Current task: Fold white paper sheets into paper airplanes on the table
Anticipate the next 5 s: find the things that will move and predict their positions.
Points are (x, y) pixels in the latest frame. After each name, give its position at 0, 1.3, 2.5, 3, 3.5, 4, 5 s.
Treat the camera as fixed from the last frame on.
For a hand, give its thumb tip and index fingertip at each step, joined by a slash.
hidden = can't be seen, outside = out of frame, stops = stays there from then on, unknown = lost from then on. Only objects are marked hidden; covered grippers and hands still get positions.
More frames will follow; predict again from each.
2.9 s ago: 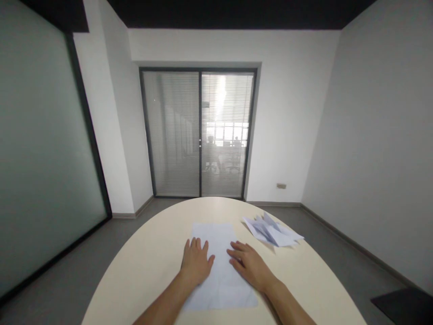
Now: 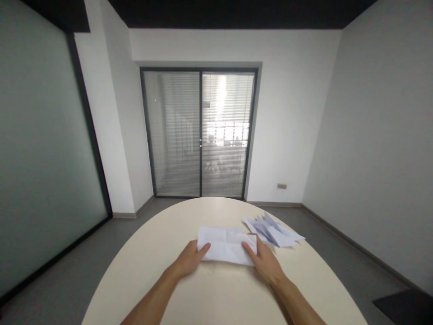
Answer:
white paper sheet: (227, 246) (226, 251) (228, 263) (228, 263) (229, 261) (227, 260) (227, 253)
left hand: (211, 243)/(214, 245) (203, 247)/(204, 231) (228, 268)/(223, 249) (225, 271)/(222, 248) (226, 271)/(224, 252) (222, 266)/(223, 250) (225, 287)/(224, 255)
right hand: (246, 243)/(246, 238) (245, 247)/(245, 232) (233, 262)/(236, 244) (237, 258)/(234, 242) (239, 256)/(237, 245) (238, 259)/(235, 247) (233, 294)/(228, 261)

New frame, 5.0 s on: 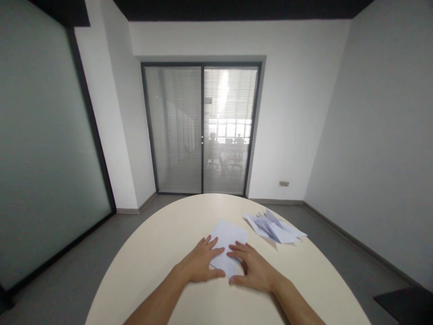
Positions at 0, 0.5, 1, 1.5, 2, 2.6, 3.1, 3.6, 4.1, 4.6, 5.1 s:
white paper sheet: (227, 246) (228, 242) (229, 239) (226, 238) (224, 237) (227, 255) (225, 253) (221, 246) (223, 237) (224, 240) (228, 242)
left hand: (224, 279)/(224, 249) (222, 270)/(225, 250) (217, 246)/(215, 254) (212, 236)/(214, 238) (203, 227)/(205, 228) (210, 240)/(213, 228) (218, 249)/(220, 242) (218, 247)/(221, 243) (215, 251)/(219, 255) (214, 253)/(215, 246) (222, 272)/(221, 252)
right hand: (233, 286)/(228, 254) (234, 264)/(230, 256) (237, 255)/(237, 260) (241, 245)/(237, 244) (248, 236)/(244, 234) (246, 242)/(243, 242) (246, 242)/(241, 242) (239, 255)/(235, 253) (235, 257)/(232, 257) (232, 271)/(226, 262) (231, 274)/(227, 255)

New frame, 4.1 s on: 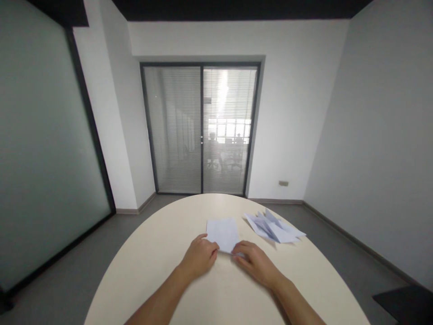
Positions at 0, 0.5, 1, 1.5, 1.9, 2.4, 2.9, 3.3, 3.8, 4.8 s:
white paper sheet: (223, 237) (224, 240) (227, 242) (229, 238) (229, 239) (228, 241) (227, 246) (227, 247) (225, 247) (224, 248)
left hand: (214, 251)/(218, 255) (214, 253)/(215, 246) (221, 273)/(220, 252) (217, 255)/(221, 252) (216, 247)/(218, 249) (212, 246)/(214, 245) (208, 247)/(216, 249) (218, 256)/(218, 249) (220, 258)/(217, 245) (212, 250)/(213, 239)
right hand: (234, 257)/(231, 257) (231, 271)/(225, 262) (230, 274)/(226, 255) (234, 260)/(227, 255) (234, 257)/(229, 257) (236, 255)/(228, 245) (239, 268)/(225, 261) (236, 272)/(223, 265) (233, 276)/(225, 260) (233, 269)/(231, 244)

